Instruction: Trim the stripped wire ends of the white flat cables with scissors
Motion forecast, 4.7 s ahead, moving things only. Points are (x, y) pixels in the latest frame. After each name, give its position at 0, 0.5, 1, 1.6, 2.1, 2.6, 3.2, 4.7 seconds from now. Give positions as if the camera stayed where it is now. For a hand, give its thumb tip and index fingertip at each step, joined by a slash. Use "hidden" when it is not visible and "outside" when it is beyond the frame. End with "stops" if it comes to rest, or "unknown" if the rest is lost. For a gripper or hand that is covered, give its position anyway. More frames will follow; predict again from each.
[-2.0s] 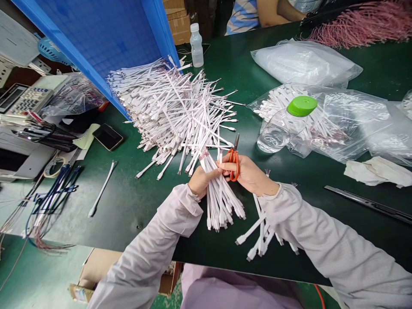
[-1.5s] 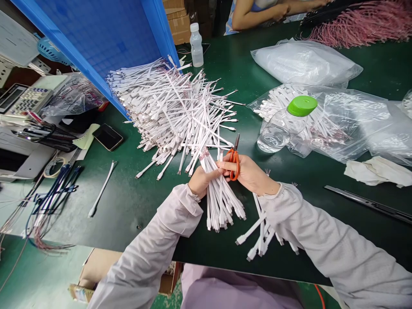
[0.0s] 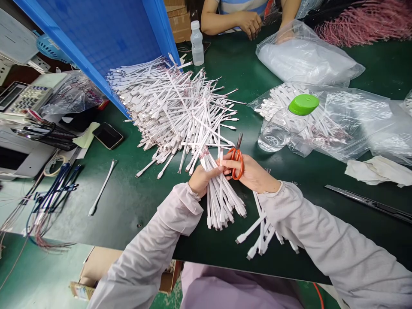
right hand: (221, 162)/(224, 163) (221, 162)/(225, 164) (219, 163)/(225, 164) (220, 161)/(225, 164) (223, 153)/(227, 165) stops

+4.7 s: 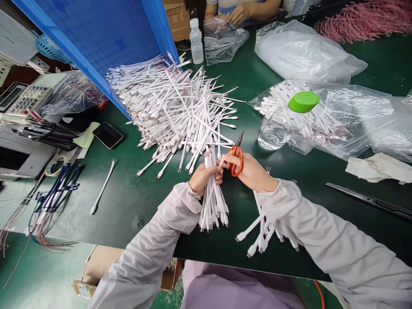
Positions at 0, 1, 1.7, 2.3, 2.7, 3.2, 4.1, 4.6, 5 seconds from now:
right hand: (222, 154)/(230, 162) (220, 157)/(228, 165) (224, 152)/(235, 162) (224, 157)/(222, 155) (221, 160)/(220, 159) (221, 160)/(221, 160) (223, 161)/(221, 161) (223, 161)/(222, 161) (223, 158)/(223, 155)

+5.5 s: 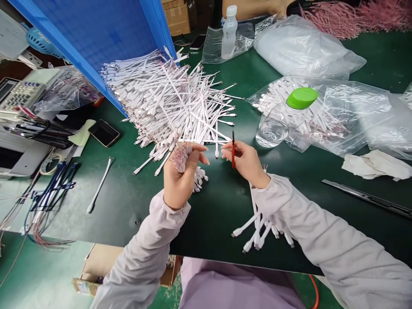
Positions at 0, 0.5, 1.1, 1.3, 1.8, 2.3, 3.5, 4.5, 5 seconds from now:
orange-handled scissors: (233, 152) (233, 193) (262, 210) (263, 212) (256, 153) (256, 157) (256, 159) (261, 159) (254, 162)
bundle of white flat cables: (190, 169) (173, 165) (223, 187) (239, 182) (226, 194) (228, 197) (227, 199) (224, 199) (223, 199)
left hand: (195, 151)/(201, 148) (178, 143)/(184, 140) (233, 155)/(236, 155) (251, 153)/(255, 151) (238, 164)/(236, 163) (240, 167)/(238, 166) (243, 169)/(238, 170) (239, 165)/(237, 166) (241, 169)/(234, 172)
right hand: (222, 151)/(222, 150) (229, 197)/(240, 199) (257, 220)/(266, 222) (259, 229)/(263, 229) (242, 155)/(238, 157) (243, 159)/(238, 156) (242, 159)/(239, 158) (251, 159)/(260, 164) (244, 162)/(239, 164)

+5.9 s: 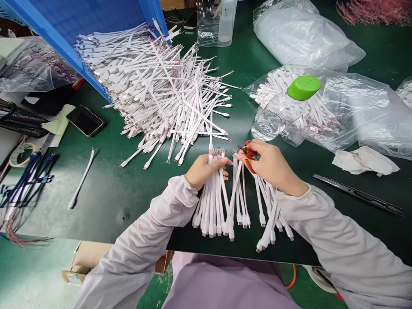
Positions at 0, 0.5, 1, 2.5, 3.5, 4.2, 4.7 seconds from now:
orange-handled scissors: (248, 154) (243, 156) (244, 158) (245, 158) (237, 167) (246, 158) (245, 159)
bundle of white flat cables: (212, 195) (213, 196) (213, 196) (213, 196) (200, 188) (214, 188) (214, 188)
left hand: (233, 159)/(231, 165) (235, 162)/(230, 164) (235, 161)/(230, 164) (237, 162)/(232, 166) (220, 160)/(216, 164) (232, 166)/(223, 163) (228, 163)/(223, 160)
right hand: (238, 154)/(248, 161) (232, 154)/(236, 161) (235, 155)/(237, 163) (234, 157)/(234, 162) (242, 167)/(230, 166) (235, 159)/(225, 152) (236, 160)/(228, 154)

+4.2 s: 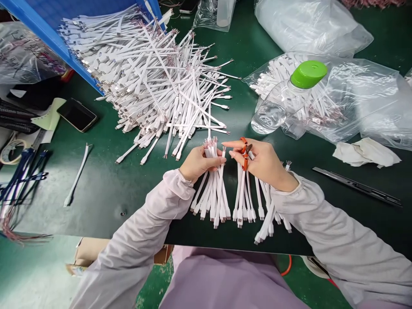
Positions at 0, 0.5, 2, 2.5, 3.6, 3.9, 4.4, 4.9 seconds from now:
orange-handled scissors: (245, 152) (244, 153) (231, 167) (230, 168) (247, 148) (256, 142) (246, 150) (245, 151)
single white flat cable: (221, 182) (220, 181) (218, 180) (218, 180) (226, 189) (238, 191) stops
left hand: (230, 160)/(221, 157) (226, 157)/(222, 154) (220, 150)/(219, 144) (222, 151)/(220, 143) (232, 157)/(227, 158) (230, 158)/(225, 158) (229, 155)/(225, 157) (227, 153)/(222, 155)
right hand: (234, 153)/(224, 145) (234, 153)/(226, 148) (215, 168)/(227, 180) (215, 168)/(222, 180) (227, 153)/(237, 158) (243, 148)/(242, 146) (240, 150)/(231, 148) (240, 152)/(232, 151)

